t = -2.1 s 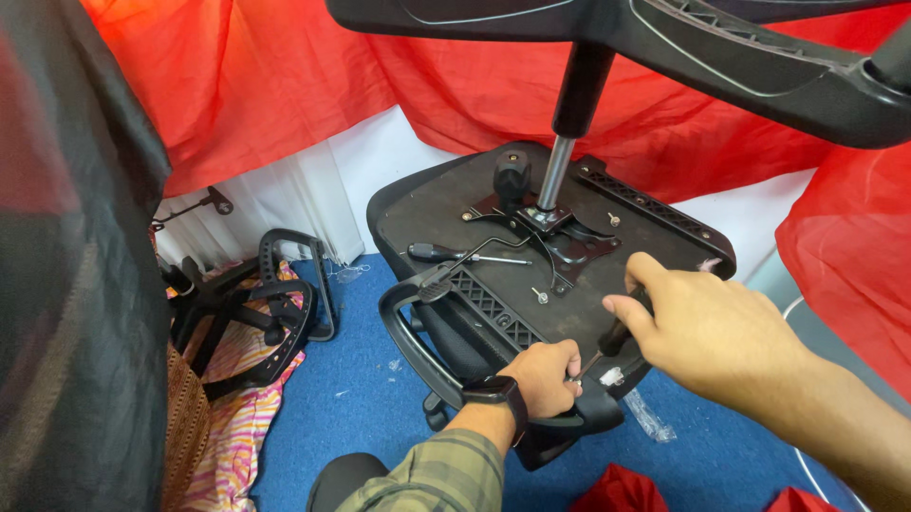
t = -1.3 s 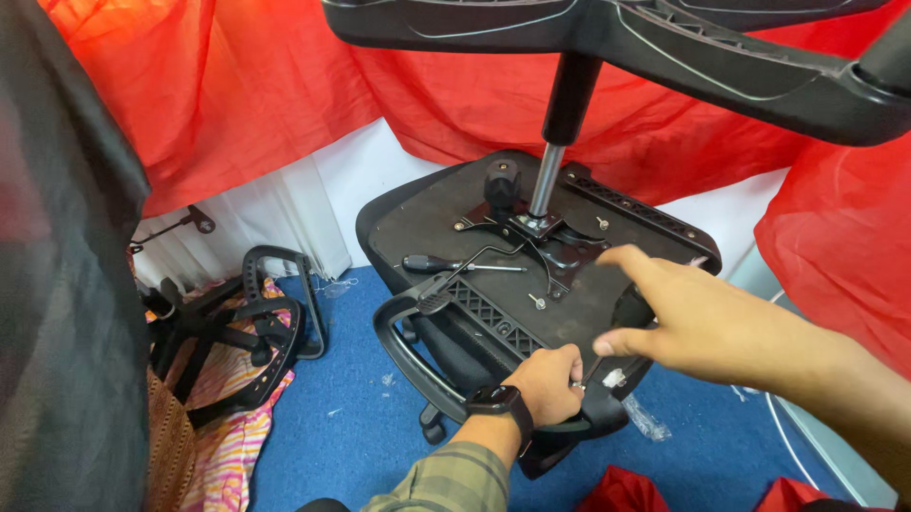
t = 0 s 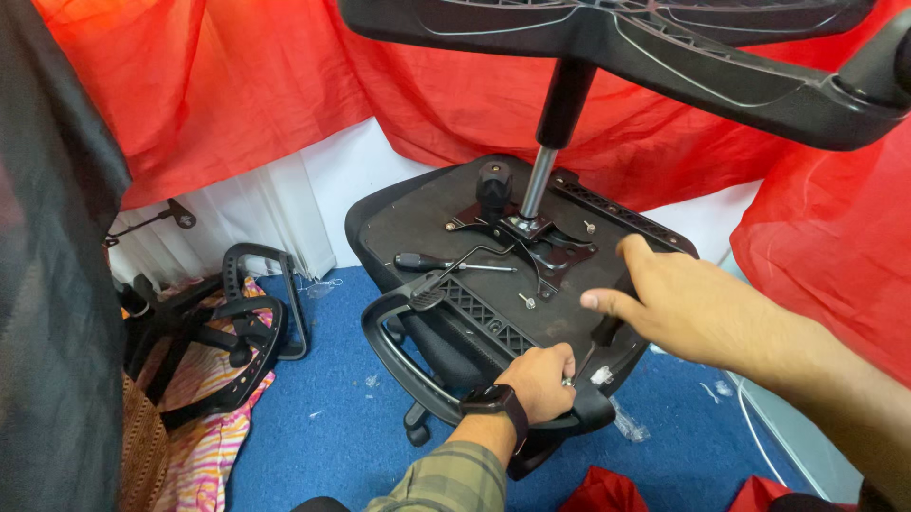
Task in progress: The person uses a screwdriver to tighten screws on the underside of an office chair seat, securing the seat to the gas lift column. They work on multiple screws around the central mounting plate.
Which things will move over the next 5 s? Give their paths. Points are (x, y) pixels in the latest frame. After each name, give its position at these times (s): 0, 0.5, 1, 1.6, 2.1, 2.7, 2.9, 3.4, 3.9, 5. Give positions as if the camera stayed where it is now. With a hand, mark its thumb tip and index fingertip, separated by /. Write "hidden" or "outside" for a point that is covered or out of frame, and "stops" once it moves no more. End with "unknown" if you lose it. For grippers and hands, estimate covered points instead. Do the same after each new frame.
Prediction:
right hand: (598, 309)/(619, 271) (597, 318)/(603, 310) (604, 316)/(606, 296) (594, 327)/(587, 304) (605, 341)/(585, 297) (619, 322)/(605, 302) (612, 313)/(626, 271) (606, 340)/(586, 309) (600, 306)/(612, 265) (609, 345)/(589, 315)

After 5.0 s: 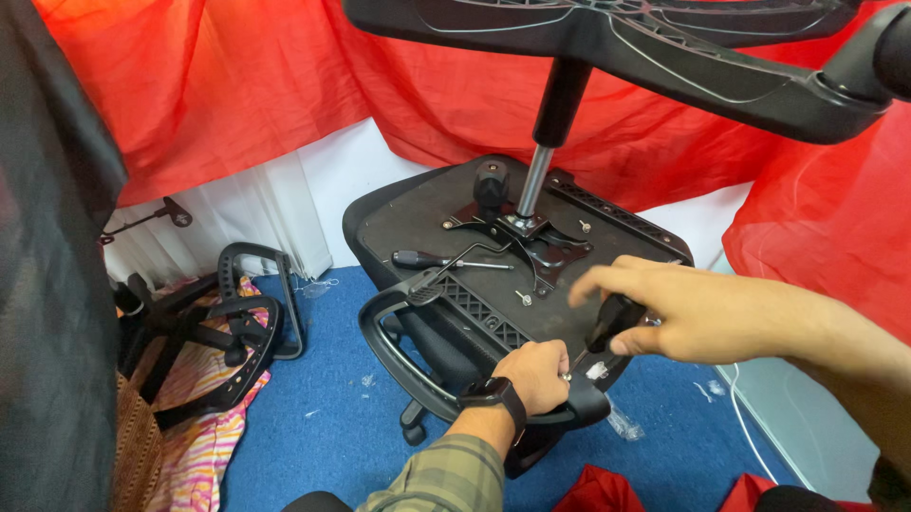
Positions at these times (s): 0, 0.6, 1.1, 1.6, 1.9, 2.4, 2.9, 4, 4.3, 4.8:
black-handled screwdriver: (602, 334) (593, 335) (591, 339) (594, 340) (598, 335) (599, 331) (609, 254) (553, 330) (576, 339) (599, 342)
small silver screw: (567, 375) (562, 376) (561, 375) (561, 375) (564, 375) (561, 377) (518, 339) hidden hidden hidden
left hand: (560, 382)/(561, 373) (558, 383)/(557, 370) (558, 384)/(556, 370) (561, 383)/(561, 369) (563, 384)/(562, 371) (564, 382)/(559, 372) (514, 326)/(520, 337) (518, 339)/(508, 354) (541, 351)/(526, 364) (557, 320)/(555, 337)
right hand: (604, 342)/(585, 312) (592, 307)/(623, 297) (582, 333)/(582, 306) (594, 353)/(572, 323) (597, 325)/(596, 312) (617, 335)/(597, 312) (641, 230)/(644, 233) (546, 380)/(564, 355) (579, 387)/(585, 339) (606, 392)/(607, 362)

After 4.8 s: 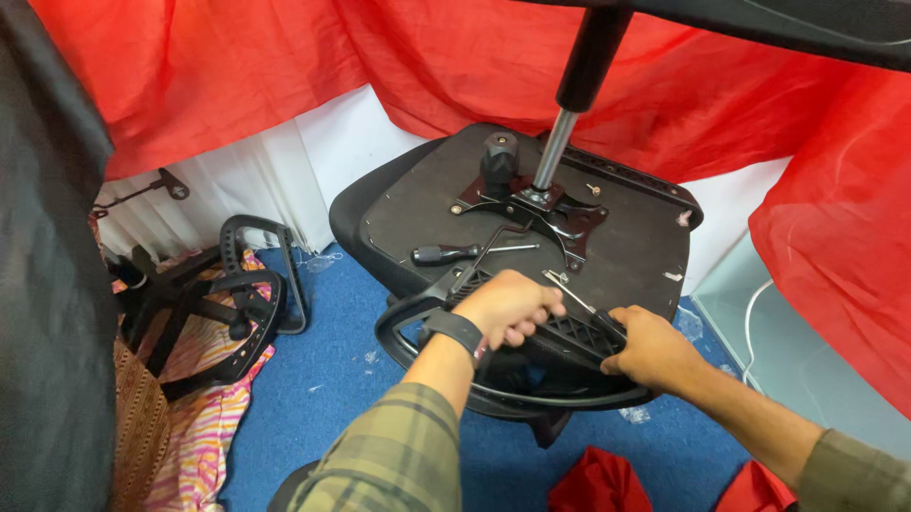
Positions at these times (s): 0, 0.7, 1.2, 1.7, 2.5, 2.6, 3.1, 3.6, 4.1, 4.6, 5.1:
black-handled screwdriver: (601, 319) (593, 321) (593, 322) (614, 308) (600, 248) (591, 253) (549, 274) (541, 232) (535, 237) (526, 236) (510, 226)
black office chair with gas lift and armrests: (537, 203) (532, 200) (529, 195) (531, 203) (551, 217) (550, 217) (547, 218) (545, 224) stops
left hand: (558, 294)/(554, 312) (385, 234)/(361, 252) (390, 241)/(379, 262) (409, 265)/(407, 292) (426, 299)/(402, 323) (416, 298)/(387, 312) (425, 305)/(409, 321) (468, 354)/(432, 383) (479, 281)/(481, 275) (496, 296)/(503, 287) (492, 295)/(498, 288)
right hand: (606, 370)/(609, 339) (604, 370)/(602, 330) (605, 369)/(603, 326) (615, 335)/(625, 331) (610, 270)/(621, 281) (605, 274)/(610, 282) (558, 278)/(573, 258) (553, 234)/(565, 207) (550, 248)/(543, 216) (533, 239)/(531, 197) (513, 233)/(513, 204)

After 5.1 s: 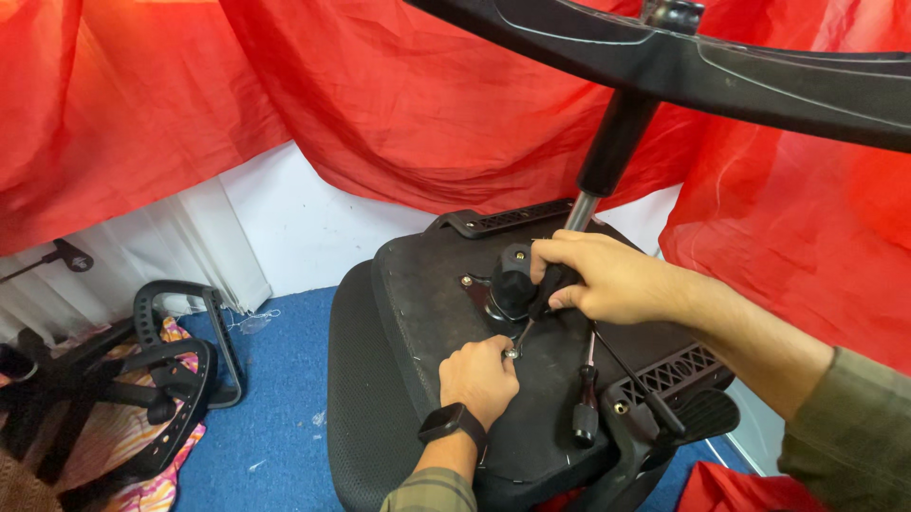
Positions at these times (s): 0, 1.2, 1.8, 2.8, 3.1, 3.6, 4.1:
right hand: (547, 306)/(542, 276) (520, 282)/(539, 261) (529, 290)/(540, 265) (532, 271)/(553, 254) (527, 273)/(553, 255) (533, 287)/(534, 246) (530, 276)/(536, 256)

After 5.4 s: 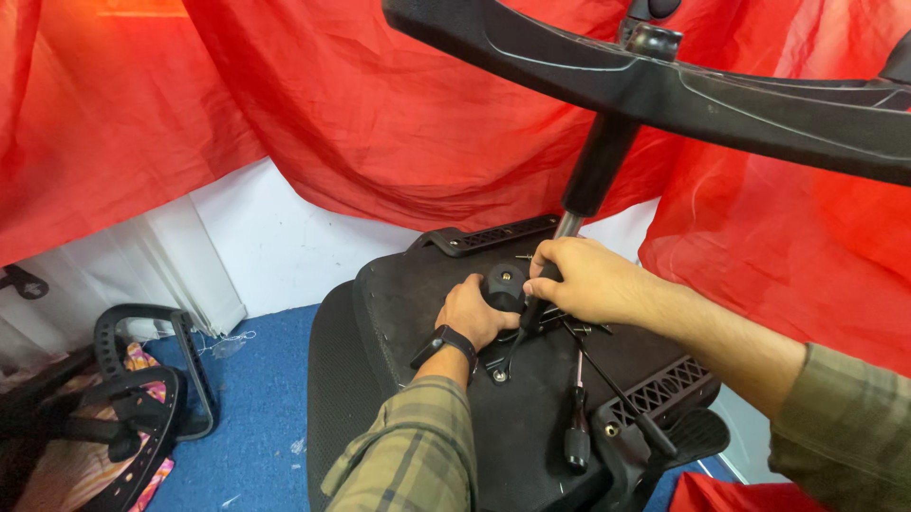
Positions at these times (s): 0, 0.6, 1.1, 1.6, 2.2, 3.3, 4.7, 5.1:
left hand: (521, 322)/(483, 283) (521, 323)/(487, 297) (524, 323)/(487, 301) (493, 368)/(490, 362) (503, 376)/(492, 370) stops
right hand: (530, 290)/(543, 279) (541, 306)/(531, 287) (535, 316)/(518, 294) (521, 310)/(519, 265) (510, 294)/(526, 246) (512, 291)/(528, 265) (517, 297)/(521, 283) (530, 315)/(510, 281)

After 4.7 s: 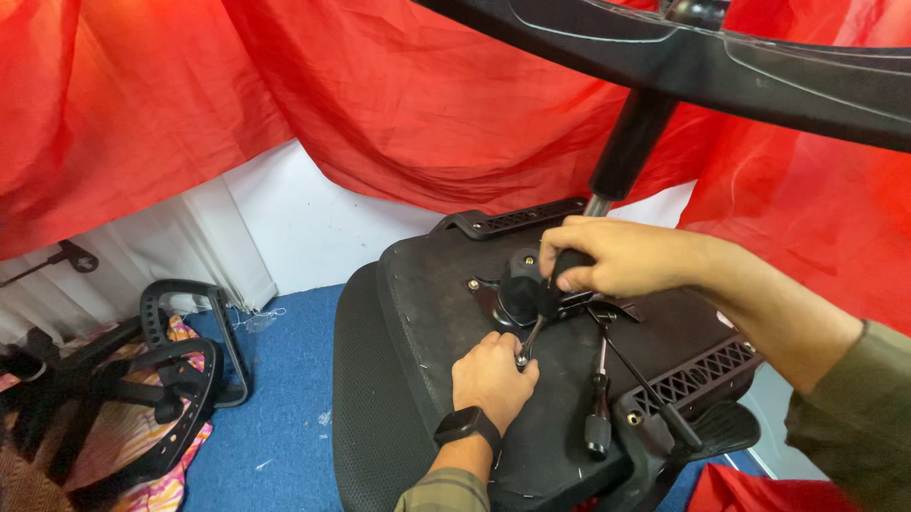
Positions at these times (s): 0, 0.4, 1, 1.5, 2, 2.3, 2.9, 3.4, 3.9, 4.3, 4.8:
right hand: (543, 281)/(548, 268) (557, 300)/(537, 266) (560, 306)/(536, 272) (559, 282)/(582, 260) (544, 305)/(539, 280) (557, 280)/(565, 270) (552, 282)/(561, 235) (552, 295)/(548, 266) (539, 274)/(555, 236) (547, 276)/(560, 232) (553, 281)/(549, 264)

